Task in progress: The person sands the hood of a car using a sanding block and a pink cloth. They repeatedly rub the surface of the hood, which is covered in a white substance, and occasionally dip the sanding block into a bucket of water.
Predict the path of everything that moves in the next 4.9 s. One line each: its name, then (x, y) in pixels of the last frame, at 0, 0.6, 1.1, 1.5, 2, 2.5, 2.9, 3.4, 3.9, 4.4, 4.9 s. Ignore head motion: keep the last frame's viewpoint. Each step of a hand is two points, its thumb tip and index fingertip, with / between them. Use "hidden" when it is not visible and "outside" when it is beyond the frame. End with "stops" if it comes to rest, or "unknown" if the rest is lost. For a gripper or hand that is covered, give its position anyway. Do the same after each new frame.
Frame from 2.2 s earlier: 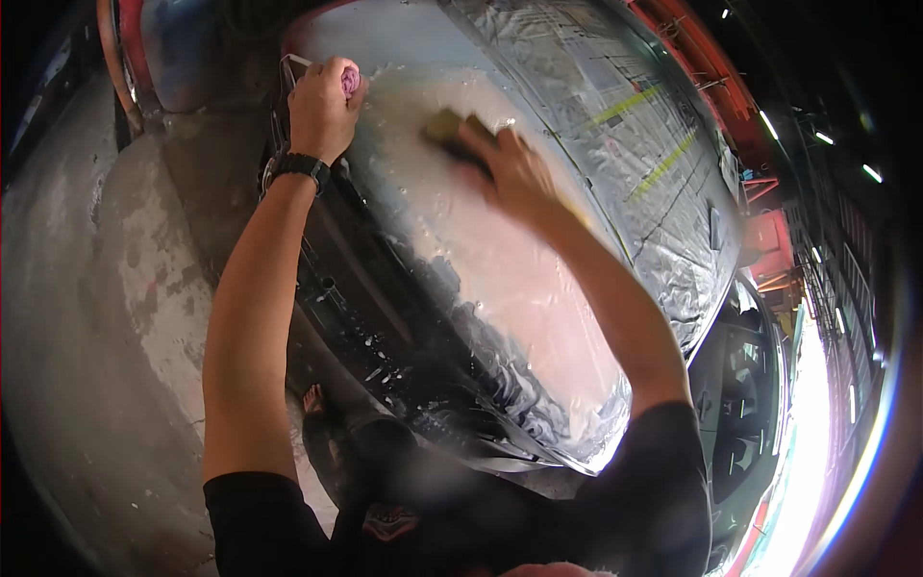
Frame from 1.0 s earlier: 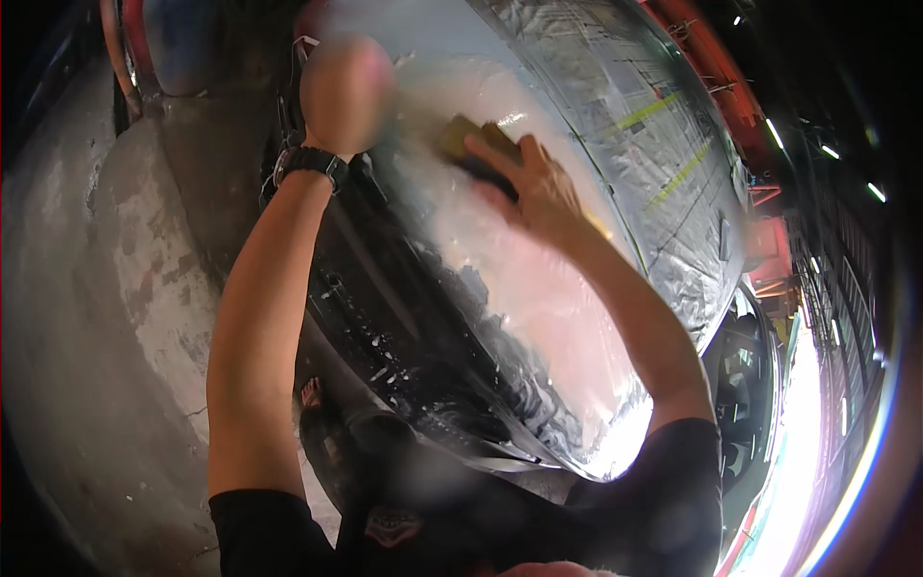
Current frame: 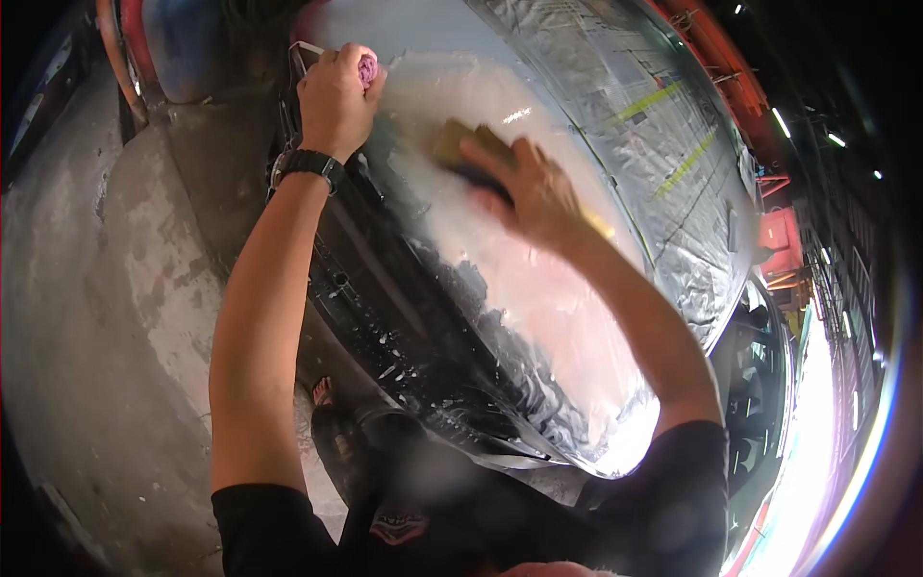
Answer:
pink cloth: (366, 68) (371, 64) (368, 68) (364, 78) (362, 79) (360, 67) (370, 74) (372, 74) (386, 71) (378, 63) (369, 65)
wooden sanding block: (516, 176) (494, 120) (488, 140) (509, 197) (501, 186) (491, 178) (500, 107) (518, 89) (542, 90) (497, 85) (474, 104)
yellow-backed sandpaper sheet: (505, 170) (485, 116) (479, 136) (500, 195) (494, 183) (486, 175) (497, 106) (515, 89) (539, 89) (497, 88) (474, 107)
left hand: (381, 70)/(368, 59) (386, 63)/(372, 53) (382, 62)/(366, 53) (380, 68)/(361, 58) (375, 69)/(361, 58) (373, 75)/(360, 63) (383, 68)/(370, 58) (385, 69)/(373, 58) (399, 64)/(388, 54) (392, 59)/(377, 52) (385, 60)/(369, 52)
right hand: (477, 193)/(469, 148) (452, 123)/(444, 88) (445, 145)/(437, 108) (461, 207)/(450, 166) (445, 182)/(435, 141) (438, 179)/(434, 139) (450, 96)/(449, 67) (476, 78)/(481, 53) (503, 72)/(508, 52) (445, 73)/(450, 49) (421, 93)/(423, 60)

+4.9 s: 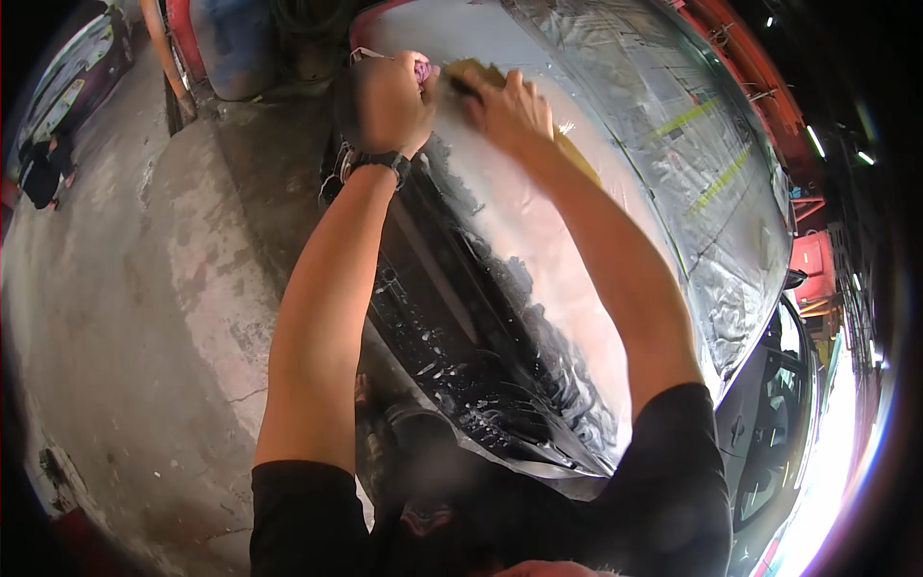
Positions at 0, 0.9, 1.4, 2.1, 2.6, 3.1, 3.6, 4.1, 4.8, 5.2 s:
pink cloth: (421, 72) (429, 78) (427, 79) (423, 78) (425, 79) (447, 81) (435, 72) (438, 72) (408, 86) (415, 75)
wooden sanding block: (519, 113) (559, 99) (580, 110) (548, 133) (545, 119) (571, 112) (594, 125) (591, 116) (527, 182) (565, 142)
yellow-backed sandpaper sheet: (519, 115) (562, 102) (582, 113) (550, 136) (547, 123) (572, 116) (595, 128) (594, 120) (527, 184) (567, 146)
left hand: (437, 68)/(421, 60) (441, 74)/(429, 64) (442, 74)/(425, 61) (439, 75)/(425, 65) (442, 76)/(428, 64) (478, 87)/(458, 50) (470, 72)/(427, 40) (465, 59)/(433, 46) (421, 66)/(398, 56) (434, 61)/(406, 52)
right hand: (470, 101)/(471, 69) (510, 86)/(512, 60) (536, 94)/(538, 69) (499, 119)/(499, 87) (496, 106)/(502, 79) (527, 98)/(529, 70) (550, 108)/(555, 83) (550, 92)/(553, 67) (470, 184)/(466, 143) (521, 131)/(521, 97)

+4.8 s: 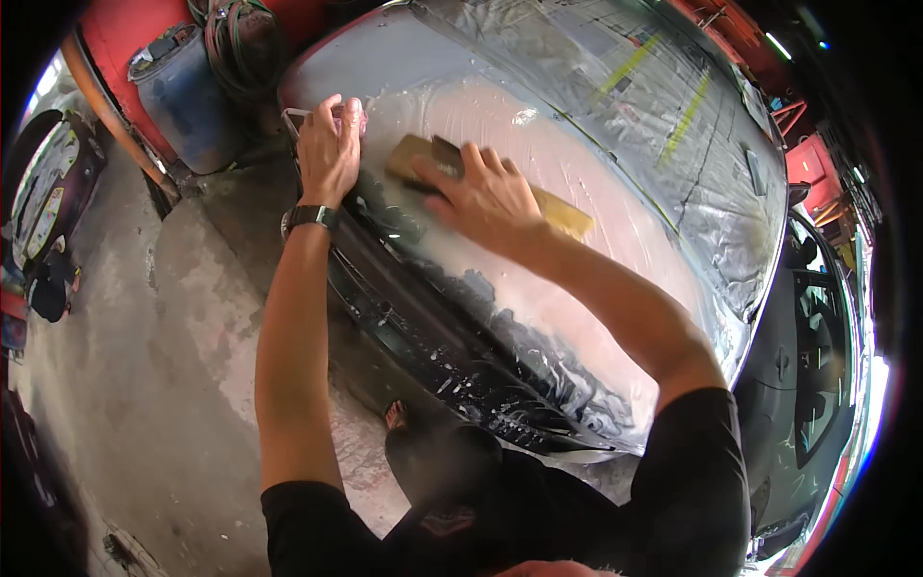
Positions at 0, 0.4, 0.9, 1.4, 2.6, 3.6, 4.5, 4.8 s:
wooden sanding block: (487, 185) (519, 133) (553, 124) (691, 317) (691, 309) (691, 305) (705, 313) (696, 308)
yellow-backed sandpaper sheet: (487, 188) (522, 136) (556, 127) (691, 317) (692, 311) (692, 307) (705, 315) (695, 311)
left hand: (355, 103)/(336, 99) (364, 95)/(342, 92) (374, 91)/(346, 86) (546, 233)/(532, 171) (579, 208)/(525, 165) (624, 279)/(586, 223) (485, 108)/(427, 83) (569, 209)/(510, 166)
right hand: (432, 202)/(417, 164) (472, 135)/(463, 101) (504, 120)/(499, 91) (665, 324)/(671, 289) (674, 292)/(687, 265) (667, 294)/(689, 267) (679, 305)/(701, 280) (670, 298)/(690, 273)

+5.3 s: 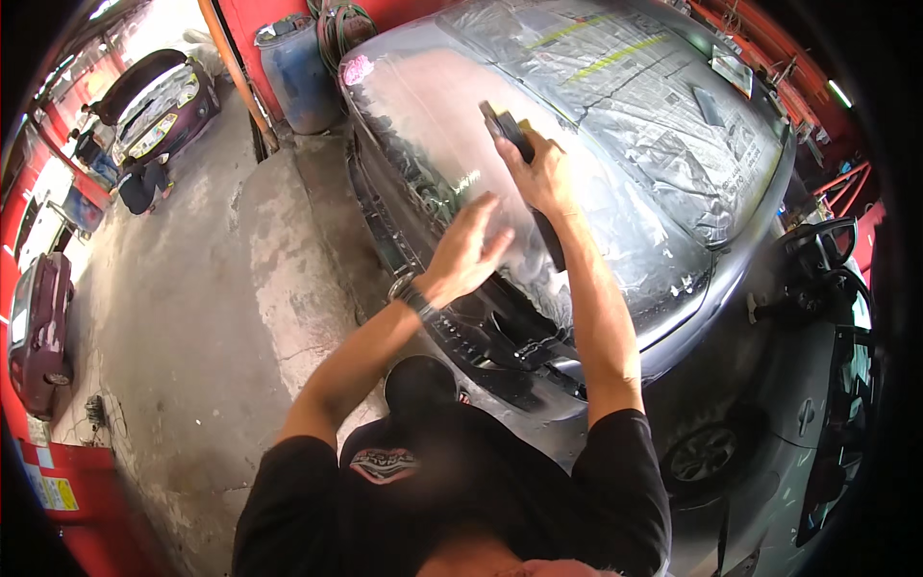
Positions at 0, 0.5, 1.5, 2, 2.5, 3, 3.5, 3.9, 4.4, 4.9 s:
wooden sanding block: (525, 176) (377, 293) (415, 325) (506, 380) (465, 379) (445, 348) (368, 337) (384, 337) (391, 309) (349, 331)
yellow-backed sandpaper sheet: (528, 188) (379, 302) (367, 344) (392, 375) (419, 381) (418, 360) (349, 327) (363, 310) (388, 286) (349, 319)
yellow-backed sandpaper sheet: hidden hidden hidden hidden hidden hidden hidden hidden (398, 264) (345, 281)
left hand: (502, 231)/(489, 194) (363, 284)/(357, 271) (365, 367)/(364, 357) (384, 389)/(385, 383) (419, 386)/(405, 349) (422, 371)/(418, 331) (346, 333)/(365, 312) (349, 341)/(371, 319) (364, 333)/(367, 306) (348, 349)/(336, 325)
right hand: (501, 142)/(517, 142) (373, 233)/(358, 264) (416, 315)/(411, 319) (464, 379)/(470, 386) (457, 353)/(443, 374) (433, 320)/(403, 347) (403, 342)/(400, 330) (386, 363)/(389, 326) (386, 326)/(397, 283) (353, 335)/(353, 299)

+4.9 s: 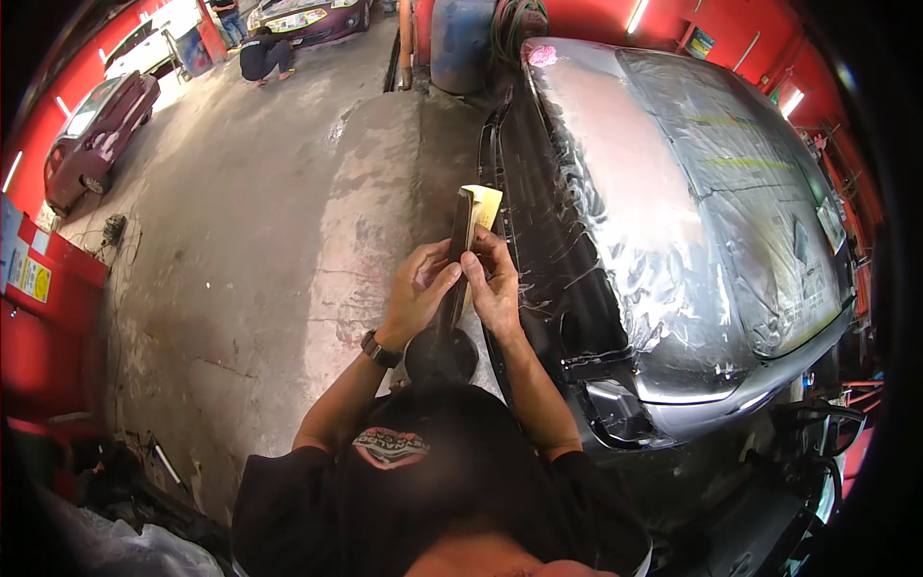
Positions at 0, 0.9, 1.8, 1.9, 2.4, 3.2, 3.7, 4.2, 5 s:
wooden sanding block: (461, 252) (447, 264) (492, 264) (490, 261) (451, 238) (538, 245) (467, 277) (462, 267) (379, 250)
yellow-backed sandpaper sheet: (467, 242) (447, 257) (407, 242) (419, 242) (451, 221) (494, 210) (429, 250) (423, 242) (374, 245)
yellow-backed sandpaper sheet: (483, 209) (465, 216) (486, 258) (483, 255) (441, 229) (384, 232) (401, 253) hidden hidden
left hand: (455, 266)/(453, 241) (430, 252)/(438, 247) (380, 230)/(392, 218) (398, 234)/(405, 220) (429, 225)/(450, 250) (344, 205)/(375, 198) (376, 214)/(423, 206) (401, 232)/(426, 225) (359, 258)/(379, 241)
right hand: (463, 258)/(475, 230) (444, 264)/(458, 233) (518, 238)/(481, 239) (513, 238)/(482, 237) (443, 255)/(461, 228) (566, 220)/(538, 215) (474, 256)/(464, 252) (468, 248)/(459, 241) (374, 265)/(379, 235)

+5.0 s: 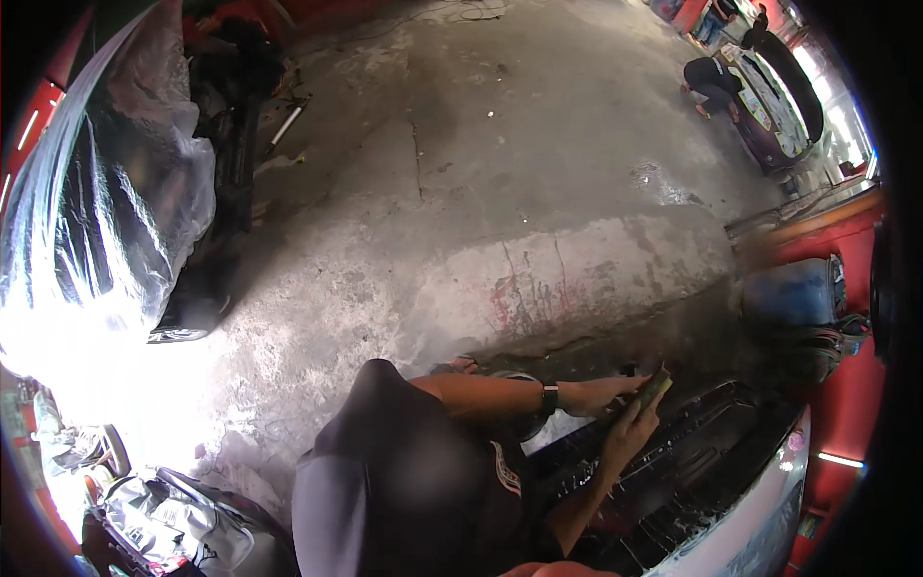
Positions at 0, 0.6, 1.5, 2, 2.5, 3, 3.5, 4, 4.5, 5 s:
wooden sanding block: (649, 395) (548, 405) (470, 415) (655, 455) (695, 558) (741, 526) (707, 550) (712, 544) (739, 524) (746, 529)
yellow-backed sandpaper sheet: (653, 389) (550, 402) (466, 418) (659, 453) (697, 556) (743, 524) (709, 547) (714, 541) (740, 521) (748, 526)
left hand: (644, 385)/(652, 381) (550, 411)/(554, 392) (478, 401)/(475, 393) (605, 422)/(607, 418) (711, 519)/(724, 506) (752, 475)/(757, 474) (765, 478)/(776, 462) (765, 465)/(773, 455) stops
right hand: (638, 400)/(661, 388) (552, 415)/(538, 403) (490, 393)/(483, 397) (640, 454)/(649, 463) (696, 543)/(710, 543) (749, 507)/(757, 509) (701, 544)/(722, 540) (704, 537)/(723, 532) (737, 514)/(748, 511) (753, 513)/(757, 517)

